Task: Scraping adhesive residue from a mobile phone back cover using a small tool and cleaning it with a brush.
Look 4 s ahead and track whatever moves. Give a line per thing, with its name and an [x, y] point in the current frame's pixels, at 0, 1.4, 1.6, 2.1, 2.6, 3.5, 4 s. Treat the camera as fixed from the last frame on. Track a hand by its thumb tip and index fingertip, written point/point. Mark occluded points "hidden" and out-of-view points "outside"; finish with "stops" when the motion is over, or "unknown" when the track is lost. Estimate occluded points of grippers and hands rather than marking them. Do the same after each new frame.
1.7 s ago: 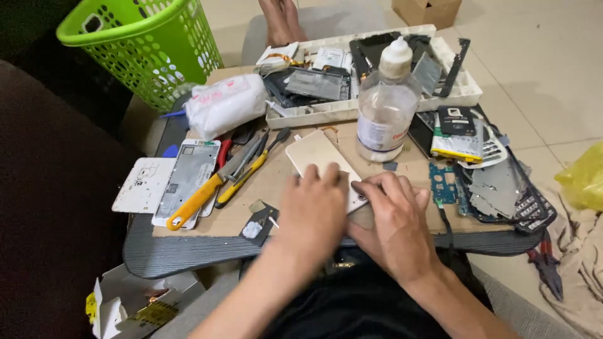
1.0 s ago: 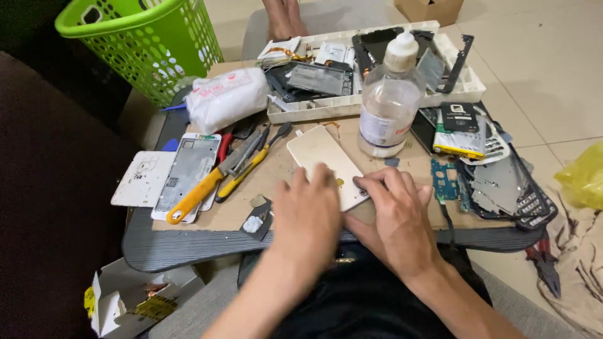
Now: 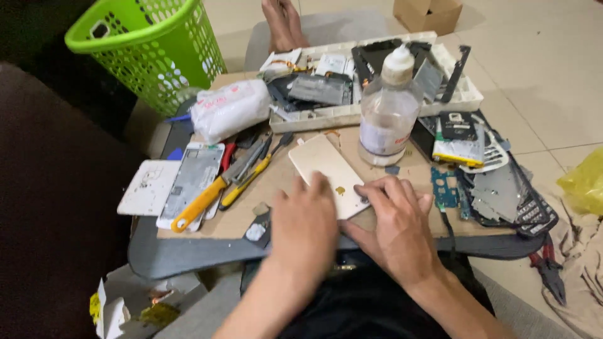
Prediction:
gold phone back cover: [328, 173] [329, 170] [339, 185] [337, 169] [345, 181] [340, 181] [329, 172]
left hand: [322, 206]/[317, 192] [332, 213]/[323, 189] [320, 168]/[315, 167] [334, 187]/[330, 177] [325, 172]/[322, 168] [314, 169]/[309, 162] [337, 212]/[334, 198]
right hand: [342, 226]/[355, 190] [345, 226]/[356, 191] [331, 232]/[356, 194] [348, 227]/[357, 189] [337, 226]/[360, 190] [333, 230]/[358, 192] [343, 227]/[354, 190]

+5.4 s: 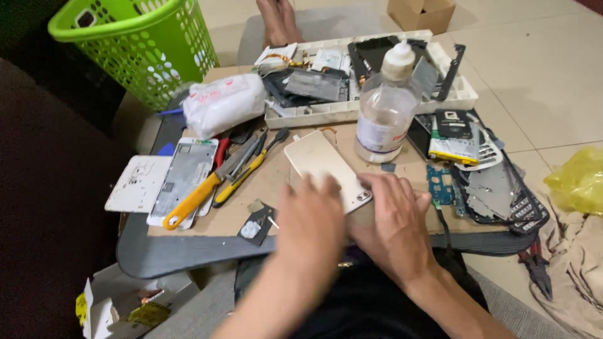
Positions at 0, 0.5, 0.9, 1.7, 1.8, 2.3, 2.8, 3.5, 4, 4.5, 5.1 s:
gold phone back cover: [325, 169] [328, 168] [328, 170] [323, 160] [324, 164] [323, 165] [324, 161] [342, 182] [337, 184] [334, 167] [339, 182]
left hand: [329, 205]/[325, 197] [331, 204]/[330, 185] [341, 212]/[341, 193] [342, 195]/[342, 188] [350, 206]/[351, 194] [346, 211]/[344, 194] [352, 206]/[350, 191] [330, 185]/[328, 169] [319, 182]/[339, 167] [330, 197]/[346, 181] [327, 176]/[332, 163]
right hand: [334, 216]/[359, 173] [344, 219]/[360, 173] [354, 215]/[362, 165] [366, 223]/[368, 160] [364, 220]/[366, 162] [350, 210]/[376, 166] [359, 205]/[376, 164] [326, 225]/[373, 166] stops

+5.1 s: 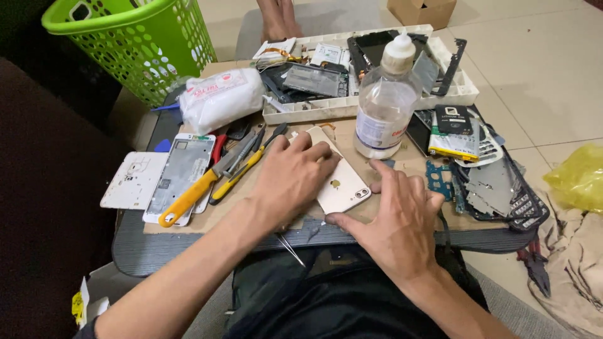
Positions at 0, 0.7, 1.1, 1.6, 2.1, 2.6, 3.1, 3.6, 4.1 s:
gold phone back cover: [337, 177] [329, 158] [332, 175] [328, 161] [327, 171] stops
left hand: [326, 170]/[331, 158] [341, 189]/[340, 178] [311, 165]/[316, 152] [325, 190]/[335, 174] [290, 180]/[306, 160] [293, 196]/[305, 174] [304, 213]/[318, 189] [317, 222]/[330, 207] [315, 213]/[320, 215]
right hand: [326, 221]/[373, 157] [330, 218]/[376, 158] [327, 221]/[372, 157] [323, 220]/[372, 157] [324, 222]/[372, 159] [325, 221]/[372, 157] [325, 223]/[372, 159] [350, 199]/[358, 188] [359, 195]/[357, 188]

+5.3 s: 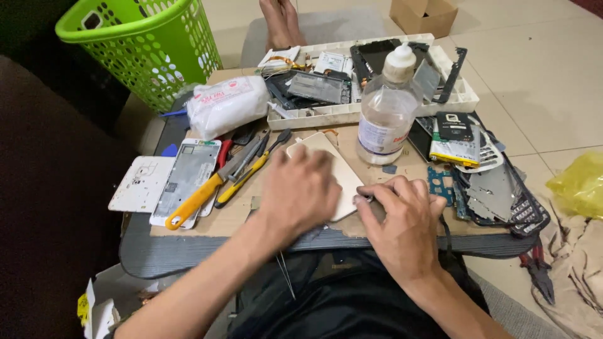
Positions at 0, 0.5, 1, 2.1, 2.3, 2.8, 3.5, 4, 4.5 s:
gold phone back cover: [337, 175] [328, 172] [327, 173] [318, 170] [328, 174] [319, 171] [329, 172] [321, 173] [302, 157]
left hand: [331, 180]/[325, 164] [324, 208]/[327, 182] [311, 200]/[314, 189] [281, 138]/[294, 131] [314, 164]/[330, 152] [293, 152]/[299, 142] [320, 171]/[336, 157] [295, 153]/[304, 143] [335, 188]/[349, 178]
right hand: [357, 200]/[362, 192] [330, 215]/[370, 179] [320, 215]/[373, 187] [347, 188]/[353, 187] [347, 188]/[353, 188] [349, 189]/[356, 190] [348, 187]/[354, 189] [350, 189]/[357, 192] [345, 191]/[355, 193]

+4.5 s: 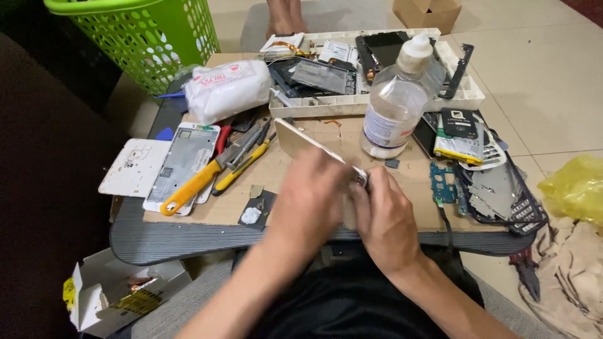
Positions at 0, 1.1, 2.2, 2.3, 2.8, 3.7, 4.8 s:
gold phone back cover: [306, 146] [323, 163] [330, 160] [332, 160] [331, 164] [322, 161] [310, 139]
left hand: [339, 179]/[354, 169] [291, 136]/[297, 123] [308, 152]/[325, 138] [311, 156]/[323, 138] [315, 149]/[327, 139] [289, 140]/[296, 120] [328, 175]/[343, 146]

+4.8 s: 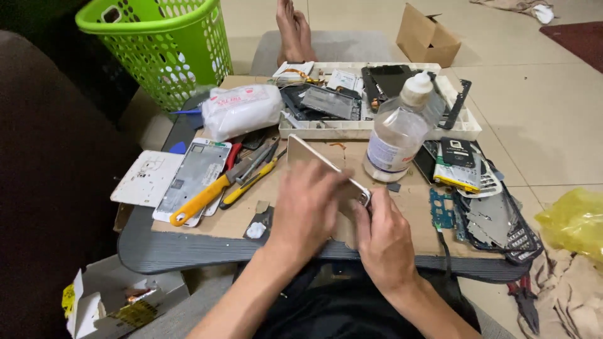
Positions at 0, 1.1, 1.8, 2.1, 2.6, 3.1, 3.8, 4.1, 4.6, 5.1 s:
gold phone back cover: [318, 162] [327, 182] [341, 181] [331, 179] [328, 179] [340, 184] [315, 155] [313, 157] [323, 180] [327, 182]
left hand: [334, 197]/[350, 171] [296, 155]/[304, 142] [316, 177]/[331, 155] [308, 162]/[319, 146] [298, 163]/[312, 147] [328, 179]/[337, 162] [336, 187]/[347, 171] [341, 191]/[351, 173] [295, 194]/[296, 185] [299, 173]/[299, 169]
right hand: [355, 206]/[362, 205] [355, 209]/[361, 210] [357, 203]/[365, 205] [357, 205]/[363, 206] [355, 203]/[363, 206] [357, 204]/[364, 200] [354, 205]/[361, 201] [354, 204]/[361, 205] [345, 224]/[333, 199] [329, 220]/[349, 187]

